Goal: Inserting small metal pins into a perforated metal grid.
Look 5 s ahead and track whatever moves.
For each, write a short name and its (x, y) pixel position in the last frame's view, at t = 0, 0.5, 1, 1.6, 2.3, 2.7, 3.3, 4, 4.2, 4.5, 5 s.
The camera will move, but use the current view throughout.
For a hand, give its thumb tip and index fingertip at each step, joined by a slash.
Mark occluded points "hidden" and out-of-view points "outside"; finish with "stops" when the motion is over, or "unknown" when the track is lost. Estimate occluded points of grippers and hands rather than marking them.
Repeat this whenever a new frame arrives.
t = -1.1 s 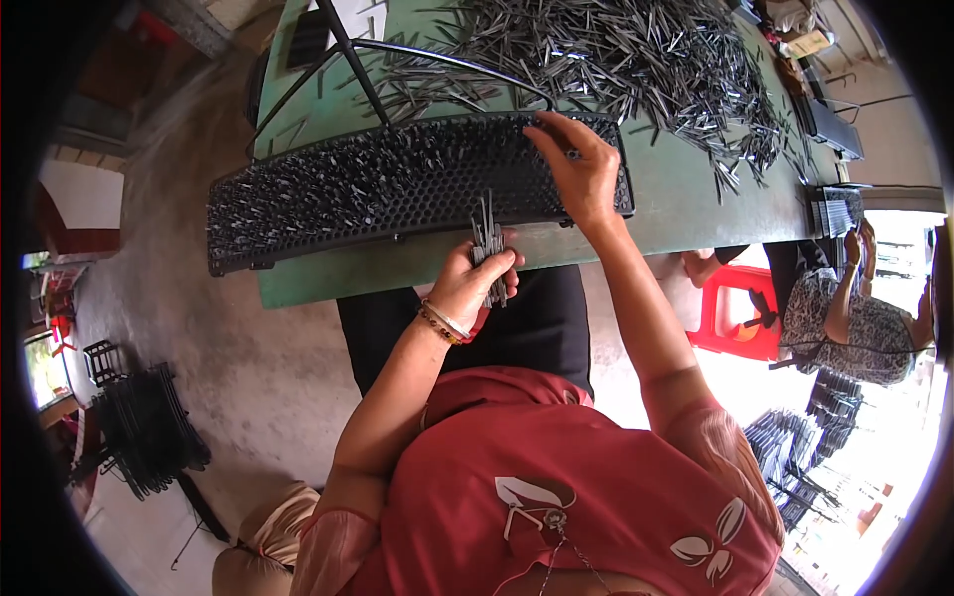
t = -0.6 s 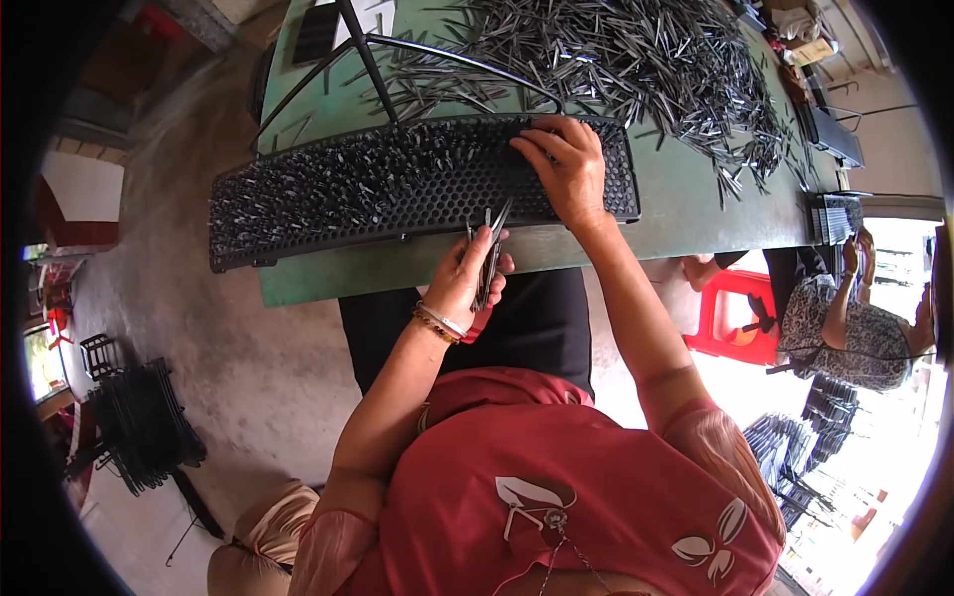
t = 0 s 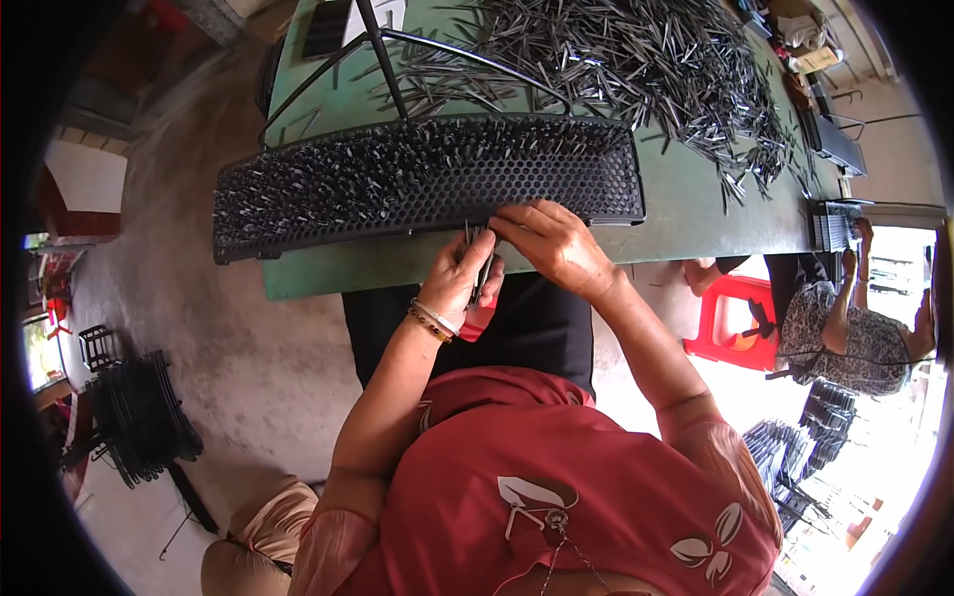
bundle of small metal pins: (480, 265) (460, 262) (465, 262) (471, 262) (478, 261) (492, 257) (490, 255) (494, 257) stops
right hand: (523, 246)/(499, 220) (509, 159)/(517, 133) (498, 157)/(497, 128) (496, 155)/(491, 133) (497, 160)/(483, 141) (494, 218)/(491, 221) (521, 142)/(525, 129) (516, 156)/(515, 134) (509, 161)/(507, 140) (505, 164)/(502, 148) (502, 221)/(502, 232)

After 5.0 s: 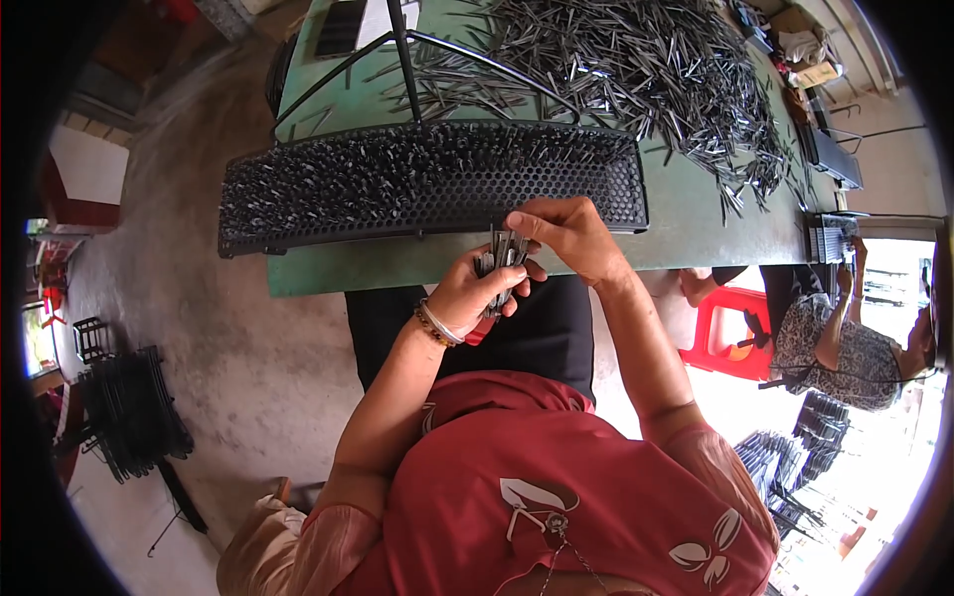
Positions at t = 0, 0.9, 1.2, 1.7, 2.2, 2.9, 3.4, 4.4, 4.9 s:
bundle of small metal pins: (502, 265) (484, 271) (479, 272) (476, 272) (476, 270) (479, 273) (470, 276) (484, 268) (485, 267)
right hand: (513, 224)/(511, 234) (478, 151)/(483, 143) (471, 159)/(473, 147) (464, 175)/(457, 159) (458, 170)/(454, 150) (472, 165)/(470, 149) (452, 172)/(450, 153) (493, 150)/(499, 140) (491, 154)/(496, 144)

